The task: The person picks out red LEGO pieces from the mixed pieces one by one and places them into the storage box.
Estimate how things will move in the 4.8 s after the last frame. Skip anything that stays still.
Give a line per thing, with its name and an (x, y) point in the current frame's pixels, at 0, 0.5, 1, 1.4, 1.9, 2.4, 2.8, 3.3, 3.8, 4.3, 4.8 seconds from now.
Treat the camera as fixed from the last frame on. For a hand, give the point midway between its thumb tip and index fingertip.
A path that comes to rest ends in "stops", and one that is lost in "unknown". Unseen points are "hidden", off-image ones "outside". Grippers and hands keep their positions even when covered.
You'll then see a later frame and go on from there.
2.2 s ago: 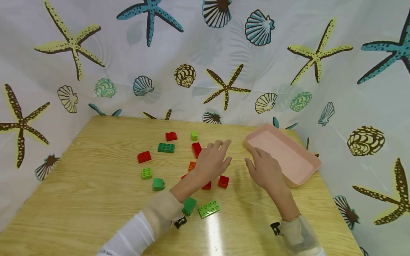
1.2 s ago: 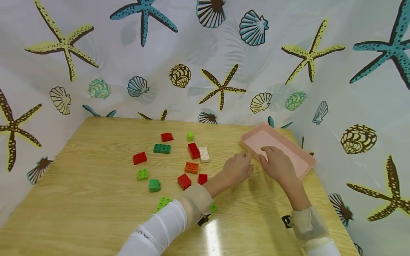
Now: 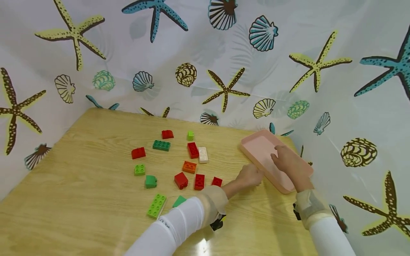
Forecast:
left hand: (257, 174) (261, 176) (264, 178) (267, 178) (269, 175) (270, 174) (268, 173) (269, 172) (269, 174) (268, 174) (265, 174)
right hand: (271, 151) (280, 153) (285, 153) (285, 150) (288, 154) (289, 155) (286, 154) (287, 154) (286, 153) (286, 157) (288, 157)

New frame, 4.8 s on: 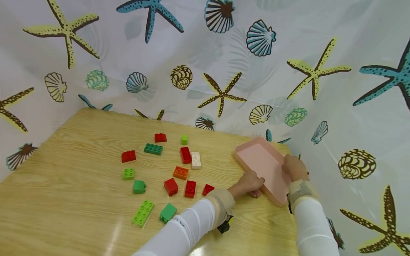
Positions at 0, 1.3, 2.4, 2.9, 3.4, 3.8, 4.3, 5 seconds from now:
pink plastic tray: (267, 170) (267, 174) (265, 172) (261, 168) (257, 167) (253, 168) (246, 169) (241, 170)
left hand: (260, 182) (252, 182) (243, 174) (239, 169) (234, 169) (230, 169) (223, 169) (218, 169)
right hand: (284, 165) (287, 169) (286, 172) (282, 170) (277, 169) (274, 170) (269, 170) (263, 170)

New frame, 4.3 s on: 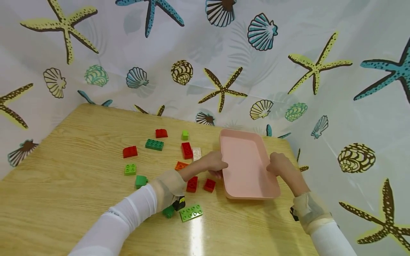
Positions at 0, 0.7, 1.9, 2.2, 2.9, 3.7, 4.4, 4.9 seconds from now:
pink plastic tray: (247, 164) (242, 165) (240, 169) stops
left hand: (224, 164) (219, 165) (217, 168) (217, 168) (216, 170) (213, 179) (212, 184) (212, 186)
right hand: (269, 165) (264, 166) (262, 168) stops

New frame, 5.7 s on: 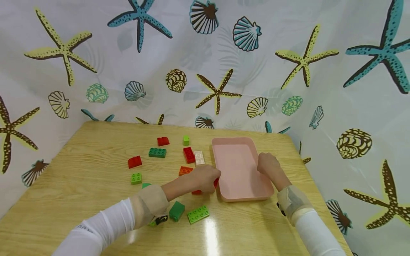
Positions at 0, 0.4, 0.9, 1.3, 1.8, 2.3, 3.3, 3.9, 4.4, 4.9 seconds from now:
small square red LEGO brick: (216, 182) (220, 179) (226, 178) (232, 180) (235, 183) stops
left hand: (214, 182) (221, 180) (227, 179) (230, 181) (234, 182) (235, 182) (234, 182) (229, 170) (222, 168) (216, 171)

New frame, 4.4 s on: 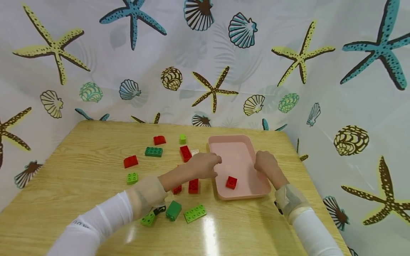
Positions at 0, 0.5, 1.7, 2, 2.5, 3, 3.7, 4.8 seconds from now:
rectangular red LEGO brick: (193, 186) (193, 186) (193, 186) (193, 186) (193, 186) (194, 184) (195, 184) (206, 175)
left hand: (219, 167) (212, 170) (201, 178) (200, 179) (199, 179) (200, 184) (199, 184) (208, 173)

